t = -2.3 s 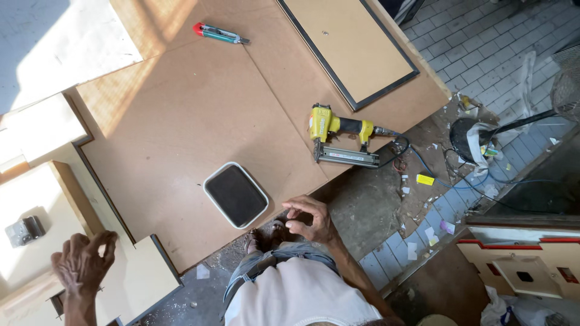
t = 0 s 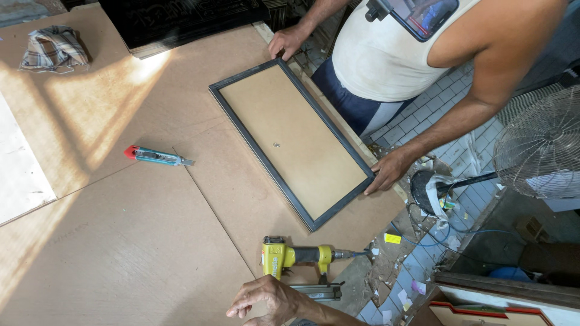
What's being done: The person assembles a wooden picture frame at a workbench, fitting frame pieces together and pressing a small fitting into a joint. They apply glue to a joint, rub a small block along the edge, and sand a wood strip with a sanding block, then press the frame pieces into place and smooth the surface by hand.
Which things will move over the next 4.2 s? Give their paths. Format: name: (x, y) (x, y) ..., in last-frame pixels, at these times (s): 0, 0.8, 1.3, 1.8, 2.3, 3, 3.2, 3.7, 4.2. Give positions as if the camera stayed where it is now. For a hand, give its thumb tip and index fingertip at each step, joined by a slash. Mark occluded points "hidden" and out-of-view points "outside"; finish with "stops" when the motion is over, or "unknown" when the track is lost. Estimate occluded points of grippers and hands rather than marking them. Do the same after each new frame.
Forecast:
right hand: outside/(233, 314) outside/(224, 313) outside outside outside outside outside outside outside

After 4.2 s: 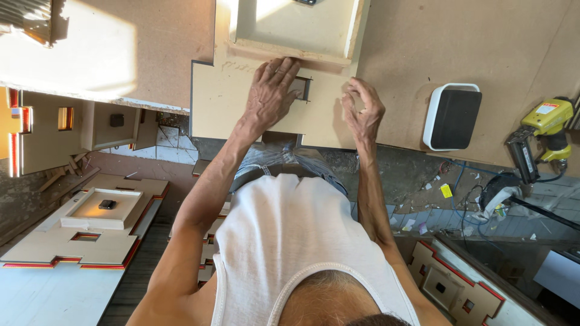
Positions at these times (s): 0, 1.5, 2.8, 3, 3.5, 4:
stepped wooden wall-clock frame with beige back: (290, 41) (292, 70) (276, 289) (293, 269) (291, 231) (232, 237)
left hand: (300, 92)/(298, 60) (269, 80)/(224, 70) (281, 320)/(274, 310) (274, 292)/(278, 283) (268, 257)/(262, 254) (259, 261)/(249, 247)
right hand: (342, 89)/(350, 72) (301, 149)/(281, 121) (319, 251)/(283, 249) (322, 245)/(291, 237) (318, 219)/(295, 214) (258, 208)/(245, 218)

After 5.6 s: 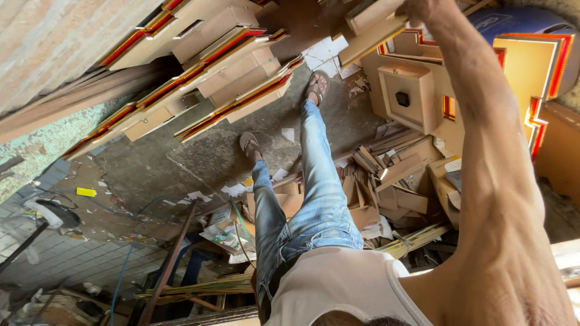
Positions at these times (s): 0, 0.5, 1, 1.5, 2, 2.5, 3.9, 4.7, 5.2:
stepped wooden wall-clock frame with red-gold front and beige back: (140, 120) (140, 120) (140, 120) (140, 120) (138, 124) (169, 177) outside outside outside
left hand: (254, 238)/(259, 239) (224, 238)/(227, 237) (90, 169)/(74, 159) (100, 145)/(70, 131) (96, 150)/(90, 145) (114, 189)/(113, 180) unknown

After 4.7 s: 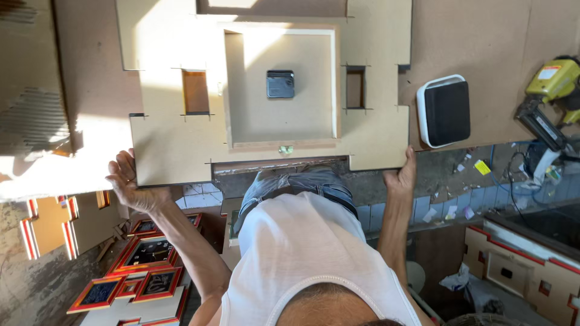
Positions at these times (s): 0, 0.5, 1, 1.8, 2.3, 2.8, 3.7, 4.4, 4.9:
stepped wooden wall-clock frame with red-gold front and beige back: (280, 84) (293, 79) stops
strip of brown paper tape: hidden hidden hidden (198, 118) (414, 146) (442, 116) (439, 121) (418, 131) (443, 120)
left hand: (107, 175)/(116, 167) (97, 180)/(101, 168) unknown
right hand: (414, 145)/(408, 138) (416, 144)/(419, 137) (422, 122)/(426, 121) (337, 159)/(347, 135) (404, 159)/(415, 141) (436, 131)/(451, 119) (439, 130)/(450, 116) (427, 151)/(426, 140) (453, 129)/(450, 125)

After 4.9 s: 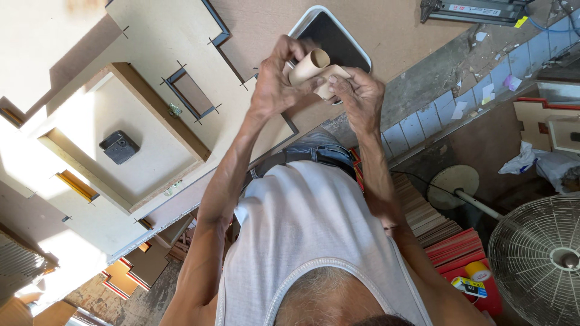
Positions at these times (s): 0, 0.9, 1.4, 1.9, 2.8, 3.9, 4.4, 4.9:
strip of brown paper tape: (317, 72) (309, 48) (314, 38) (320, 41) (319, 42) (359, 75) (361, 87) (221, 193)
left hand: (319, 78)/(303, 55) (351, 115)/(356, 69) (352, 110)/(349, 50) (345, 110)/(333, 34) (349, 98)/(340, 37) (347, 92)/(339, 30) (361, 95)/(349, 24) (194, 207)/(191, 207)
right hand: (332, 77)/(332, 70) (366, 83)/(382, 77) (360, 68)/(366, 57) (342, 76)/(358, 57) (351, 79)/(357, 81) (397, 114)/(401, 116) (389, 128)/(399, 126) (257, 176)/(260, 170)

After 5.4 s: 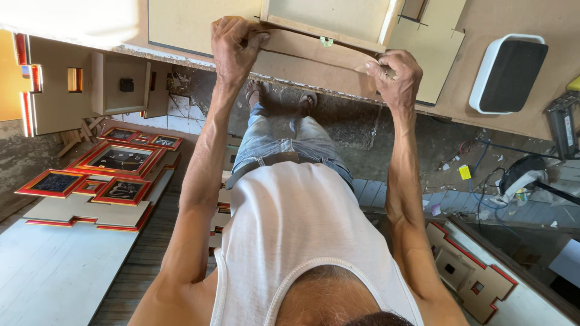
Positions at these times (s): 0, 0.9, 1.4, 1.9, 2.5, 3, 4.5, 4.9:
left hand: (269, 35)/(260, 31) (261, 27)/(253, 23) (259, 33)/(252, 28) (265, 39)/(266, 15) (260, 38)/(261, 30) (313, 49)/(320, 17) (311, 45)/(307, 35) (303, 45)/(302, 32)
right hand: (368, 64)/(381, 62) (377, 59)/(383, 61) (376, 62)/(386, 62) (363, 62)/(370, 48) (371, 57)/(373, 49) (330, 58)/(345, 30) (333, 58)/(339, 39) (332, 50)/(340, 43)

